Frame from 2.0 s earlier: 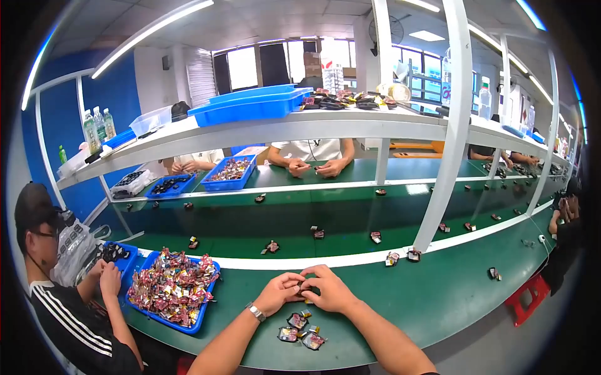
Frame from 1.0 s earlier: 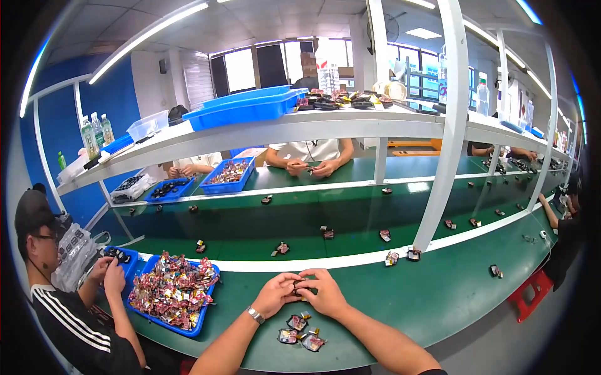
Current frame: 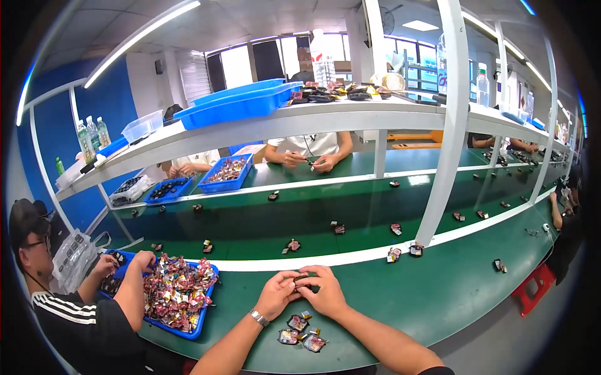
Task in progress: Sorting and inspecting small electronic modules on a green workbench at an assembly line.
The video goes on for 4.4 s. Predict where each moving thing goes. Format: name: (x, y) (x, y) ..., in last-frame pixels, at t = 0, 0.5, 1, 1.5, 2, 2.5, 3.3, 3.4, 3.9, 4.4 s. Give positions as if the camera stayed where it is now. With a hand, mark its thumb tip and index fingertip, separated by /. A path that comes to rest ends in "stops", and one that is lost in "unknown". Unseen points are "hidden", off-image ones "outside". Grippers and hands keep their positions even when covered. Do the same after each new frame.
black module with red circuit board: (300, 283) (296, 279) (289, 280) (289, 284) (286, 282) (288, 284) (336, 242) (335, 241) hidden hidden
black module with red circuit board: (293, 246) (293, 246) (293, 246) (293, 246) (293, 246) (293, 246) (293, 246) (293, 246) (293, 253) (312, 246)
right hand: (301, 289)/(299, 283) (302, 286)/(299, 280) (302, 285)/(301, 280) (304, 285)/(303, 281) (304, 285)/(301, 281) (305, 286)/(302, 280) (346, 246)/(349, 234) (348, 245)/(350, 234) (327, 251)/(330, 238) (325, 251)/(326, 242)

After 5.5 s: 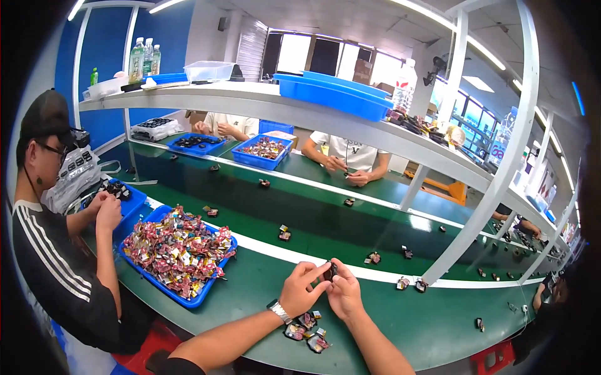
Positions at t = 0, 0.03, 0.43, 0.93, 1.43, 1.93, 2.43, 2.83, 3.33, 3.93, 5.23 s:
black module with red circuit board: (331, 272) (330, 272) (329, 272) (328, 274) (332, 277) (337, 276) (342, 283) (339, 280) (378, 251) (407, 254) (407, 254)
black module with red circuit board: (408, 253) (408, 253) (408, 253) (408, 253) (408, 253) (408, 253) (408, 253) (408, 253) (408, 253) (440, 253) (328, 313)
left hand: (326, 284)/(327, 265) (326, 285)/(327, 265) (323, 285)/(326, 266) (322, 283)/(322, 265) (323, 282)/(326, 267) (324, 284)/(326, 269) (318, 282)/(320, 271) (316, 280)/(320, 273) (312, 278)/(317, 273) (306, 285)/(311, 282) (308, 284)/(309, 283)
right hand: (333, 278)/(333, 260) (333, 278)/(332, 260) (334, 277)/(331, 260) (333, 278)/(328, 263) (333, 281)/(326, 265) (333, 284)/(330, 262) (336, 286)/(324, 265) (330, 289)/(318, 266) (366, 253)/(377, 245) (439, 268)/(446, 263) (414, 269)/(413, 264)

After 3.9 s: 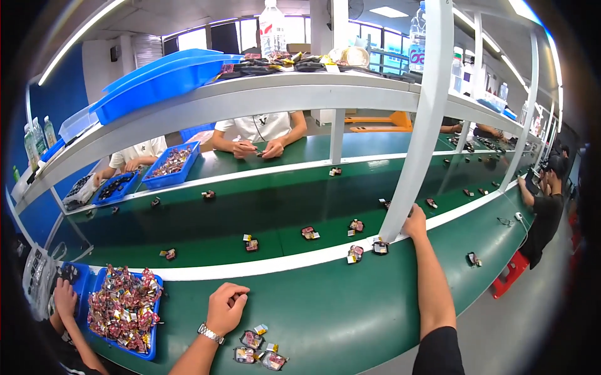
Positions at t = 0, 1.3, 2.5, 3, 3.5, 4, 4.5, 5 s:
black module with red circuit board: (356, 226) hidden (252, 295) (254, 297) (254, 298) (252, 296) stops
black module with red circuit board: (387, 204) (271, 326) stops
right hand: (399, 212)/(406, 204) (371, 224)/(368, 219) (261, 306)/(249, 295) (258, 307)/(256, 301) (258, 310)/(254, 304) (253, 304)/(250, 298) (250, 303)/(246, 298) (250, 305)/(244, 299)

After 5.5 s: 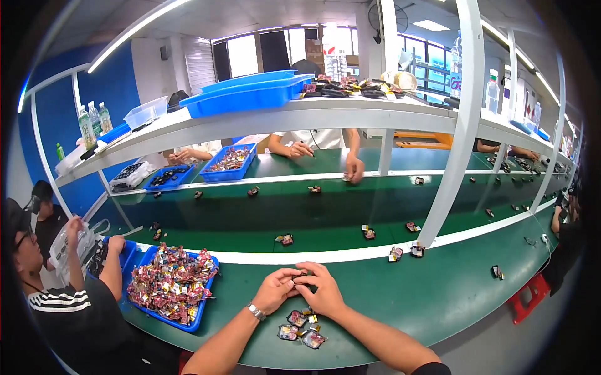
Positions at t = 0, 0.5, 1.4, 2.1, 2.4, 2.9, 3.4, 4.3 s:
black module with red circuit board: (300, 278) (296, 281) (293, 281) (301, 269) (342, 239) (372, 239) stops
black module with red circuit board: (369, 233) (369, 233) (369, 233) (369, 233) (369, 233) (421, 231) (355, 308) (225, 288)
left hand: (294, 282)/(300, 273) (295, 280)/(301, 271) (295, 280)/(300, 270) (292, 275)/(294, 261) (294, 277)/(297, 264) (292, 276)/(296, 267) (276, 266)/(288, 270) (298, 276)/(303, 271)
right hand: (300, 287)/(297, 281) (303, 282)/(303, 277) (303, 283)/(303, 277) (306, 271)/(308, 261) (338, 241)/(343, 233) (387, 232)/(393, 225) (297, 291)/(286, 269) (305, 281)/(303, 276)

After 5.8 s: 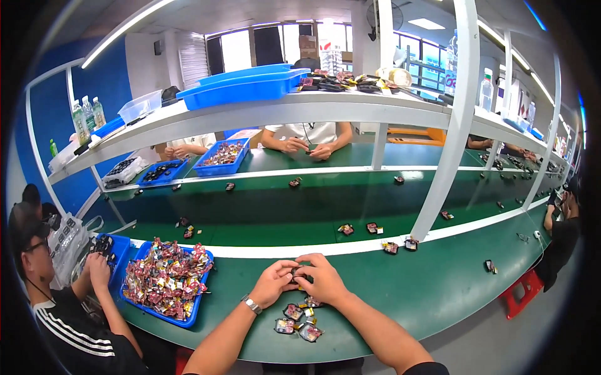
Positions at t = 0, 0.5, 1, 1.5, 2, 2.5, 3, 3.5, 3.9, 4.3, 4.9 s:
black module with red circuit board: (297, 275) (299, 275) (300, 271) (302, 267) (291, 270) (289, 271) (295, 269) (324, 244) stops
black module with red circuit board: (347, 230) (347, 230) (347, 230) (347, 230) (347, 230) (347, 230) (347, 230) (347, 230) (376, 224) (279, 268) (256, 281)
left hand: (291, 275)/(296, 265) (290, 274)/(294, 265) (288, 274)/(289, 266) (286, 271)/(287, 262) (288, 271)/(291, 263) (289, 271)/(292, 263) (286, 269)/(287, 259) (291, 272)/(294, 262) (296, 272)/(300, 263) (289, 267)/(296, 262) (283, 262)/(295, 259)
right hand: (298, 280)/(298, 275) (298, 279)/(296, 274) (295, 280)/(293, 273) (296, 277)/(292, 270) (296, 274)/(295, 269) (296, 273)/(297, 270) (291, 274)/(292, 264) (348, 229)/(355, 217) (387, 228)/(395, 218) (316, 258)/(317, 236) (334, 240)/(344, 223)

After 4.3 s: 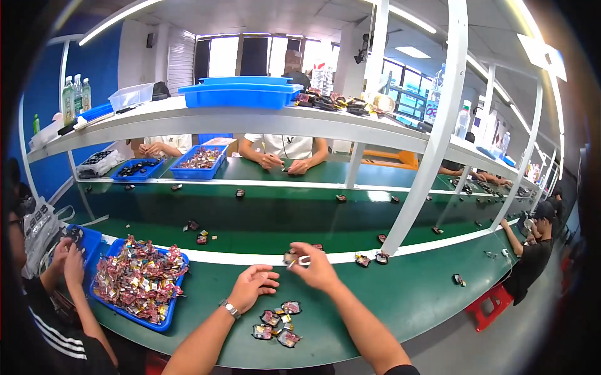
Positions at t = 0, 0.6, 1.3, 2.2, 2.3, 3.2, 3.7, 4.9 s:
black module with red circuit board: (295, 260) (259, 278) (260, 286) (264, 287) (267, 287) (280, 282) (287, 280) (285, 277)
left hand: (265, 274)/(271, 270) (260, 270)/(271, 267) (261, 273)/(267, 266) (269, 284)/(276, 269) (272, 286)/(278, 270) (267, 281)/(274, 273) stops
right hand: (292, 267)/(294, 246) (309, 251)/(319, 235) (275, 284)/(273, 274) (275, 287)/(274, 283) (276, 285)/(277, 282) (275, 286)/(273, 282) (274, 285)/(271, 280) (273, 282)/(272, 276)

